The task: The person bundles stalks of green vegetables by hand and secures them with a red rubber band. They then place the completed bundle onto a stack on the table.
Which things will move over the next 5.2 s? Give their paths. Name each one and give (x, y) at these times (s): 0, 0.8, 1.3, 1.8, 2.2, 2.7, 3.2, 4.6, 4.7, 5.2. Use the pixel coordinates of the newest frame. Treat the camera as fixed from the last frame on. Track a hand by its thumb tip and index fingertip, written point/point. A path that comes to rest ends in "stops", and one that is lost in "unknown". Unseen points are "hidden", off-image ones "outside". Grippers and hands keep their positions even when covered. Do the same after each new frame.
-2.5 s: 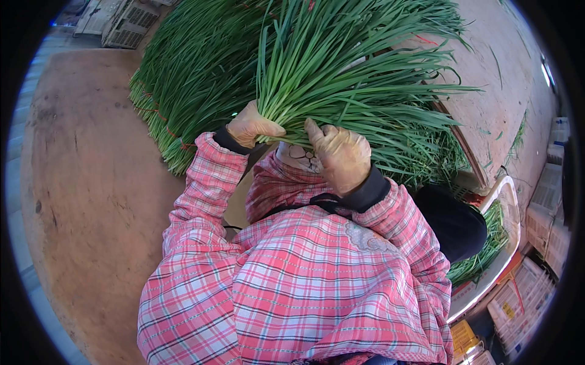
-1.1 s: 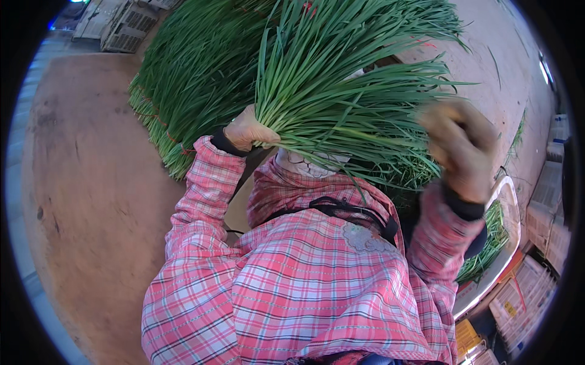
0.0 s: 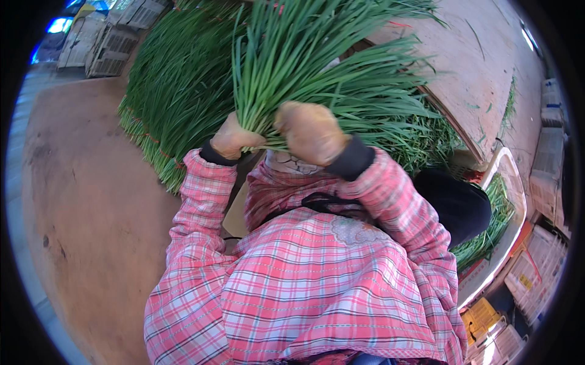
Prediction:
small bunch of green chives: (306, 78) (299, 81) (293, 94) (305, 93) (312, 99) (312, 97) (305, 92) (342, 117) (339, 123) (323, 127)
left hand: (265, 142)/(275, 114) (263, 141)/(271, 114) (246, 145)/(254, 120) (247, 145)/(252, 121) (252, 144)/(258, 119) (250, 145)/(254, 121) (250, 145)/(257, 120) (264, 141)/(279, 109) stops
right hand: (292, 128)/(287, 124) (272, 157)/(271, 150) (368, 140)/(372, 121) (432, 128)/(437, 115) (390, 70)/(391, 55) (445, 103)/(436, 96) (337, 96)/(340, 84) (462, 108)/(468, 99) (418, 104)/(419, 91) (336, 122)/(323, 108)

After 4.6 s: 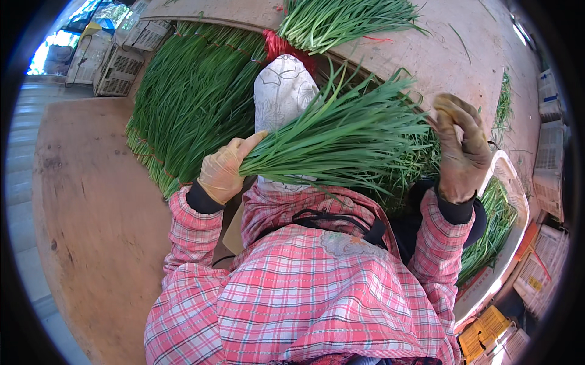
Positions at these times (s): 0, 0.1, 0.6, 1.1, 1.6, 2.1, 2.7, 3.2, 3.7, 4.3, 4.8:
small bunch of green chives: (324, 137) (322, 142) (305, 147) (318, 137) (320, 131) (320, 129) (317, 123) (323, 134) (321, 142) (320, 130) (321, 126)
single chive stalk: hidden hidden hidden hidden (364, 123) (334, 110) (350, 98) (327, 15) hidden hidden hidden
left hand: (254, 162)/(265, 133) (250, 164)/(264, 134) (253, 163)/(264, 134) (253, 159)/(259, 131) (256, 162)/(258, 132) (260, 177)/(262, 132) (258, 168)/(263, 132) (257, 161)/(263, 131) (256, 163)/(262, 133) (249, 151)/(251, 126) (244, 145)/(248, 122)
right hand: (435, 115)/(439, 105) (386, 117)/(386, 105) (315, 141)/(302, 130) (357, 160)/(355, 152) (423, 126)/(423, 120) (383, 163)/(382, 158) (354, 111)/(356, 100) (346, 21)/(337, 4) (345, 127)/(338, 114) (324, 160)/(318, 153) (414, 145)/(421, 135)

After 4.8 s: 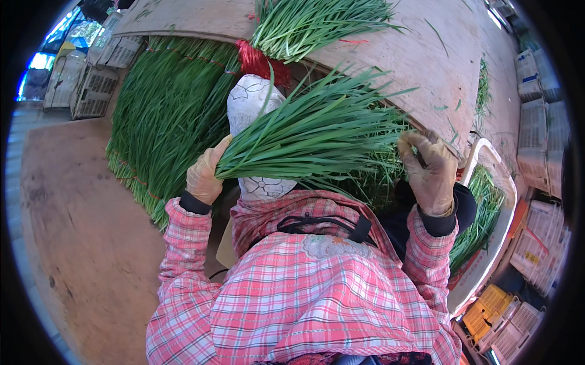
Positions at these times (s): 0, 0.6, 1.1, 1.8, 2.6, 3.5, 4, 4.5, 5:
small bunch of green chives: (302, 135) (295, 144) (302, 148) (298, 150) (295, 148) (305, 149) (300, 149) (302, 156) (299, 161)
right hand: (397, 149)/(404, 138) (355, 149)/(353, 145) (360, 125)/(354, 113) (359, 141)/(360, 138) (357, 149)/(358, 140) (421, 157)/(427, 145) (400, 135)/(401, 129) (406, 129)/(406, 126) (393, 113)/(389, 112)

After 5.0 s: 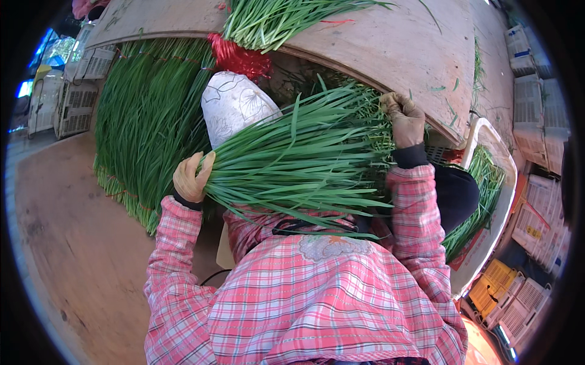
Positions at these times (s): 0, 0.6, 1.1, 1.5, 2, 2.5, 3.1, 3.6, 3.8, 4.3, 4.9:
right hand: (386, 97)/(381, 96) (368, 146)/(366, 143) (363, 90)/(340, 68) (375, 116)/(371, 113) (391, 113)/(391, 103) (341, 101)/(334, 99) (376, 147)/(376, 142) (320, 188)/(321, 174) (320, 183)/(320, 180) (353, 181)/(358, 169) (387, 165)/(389, 163)

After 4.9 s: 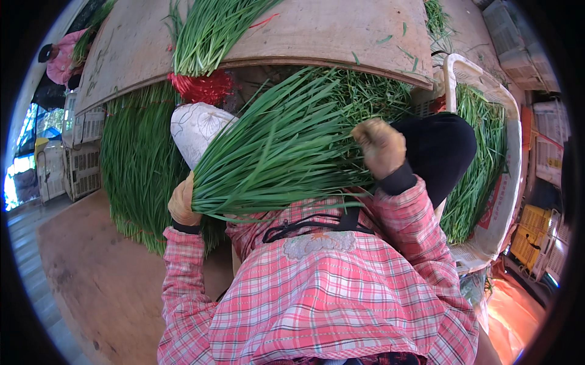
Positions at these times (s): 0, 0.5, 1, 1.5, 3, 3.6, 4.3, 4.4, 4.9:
small bunch of green chives: (270, 151) (261, 152) (223, 120) (216, 133) (347, 92) (212, 10) (211, 8) (212, 7) (221, 12)
large bunch of green chives: (215, 32) (215, 32) (215, 32) (215, 32) (215, 32) (215, 32) outside outside outside
left hand: (202, 187)/(192, 171) (199, 189)/(189, 171) (193, 198)/(190, 190) (203, 208)/(200, 204) (292, 174)/(268, 112) (202, 39)/(184, 46) (220, 40)/(183, 32) (221, 44)/(184, 32) (214, 45)/(180, 35)
right hand: (357, 135)/(359, 132) (371, 88)/(365, 96) (340, 159)/(333, 152) (297, 186)/(292, 174) (327, 130)/(326, 109) (217, 19)/(235, 25) (223, 22)/(237, 25) (222, 23)/(237, 25) (288, 33)/(289, 25)

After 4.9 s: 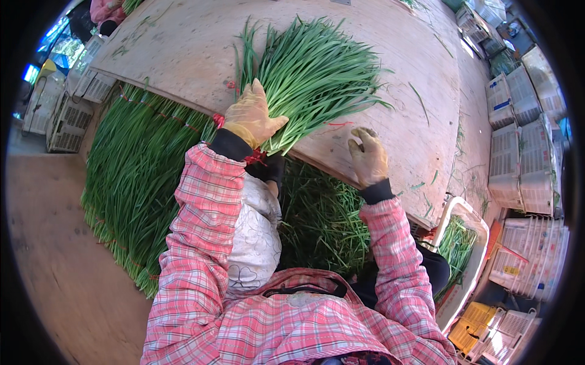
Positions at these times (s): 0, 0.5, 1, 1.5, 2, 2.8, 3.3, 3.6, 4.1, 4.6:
small bunch of green chives: (306, 87) (308, 84) (308, 87) (310, 86) (312, 82) (306, 76) (295, 79) (291, 77) (293, 78) (300, 76)
large bunch of green chives: (311, 78) (316, 75) (315, 83) (319, 78) (322, 71) (305, 65) (286, 69) (286, 67) (292, 65) (311, 63)
long red rubber band: (338, 124) (328, 131) hidden hidden hidden hidden hidden hidden hidden hidden
left hand: (283, 119)/(253, 81) (287, 131)/(252, 82) (287, 128)/(251, 80) (285, 129)/(251, 82) (284, 128)/(252, 81) (284, 125)/(251, 81) (270, 104)/(258, 81) (228, 80)/(224, 76) (236, 79)/(236, 81) (257, 72)/(260, 75)
right hand: (349, 143)/(353, 134) (340, 143)/(341, 141) (327, 189)/(326, 184) (268, 195)/(266, 183) (338, 147)/(342, 146) (311, 110)/(307, 103) (300, 104)/(287, 88) (301, 105)/(288, 90) stops

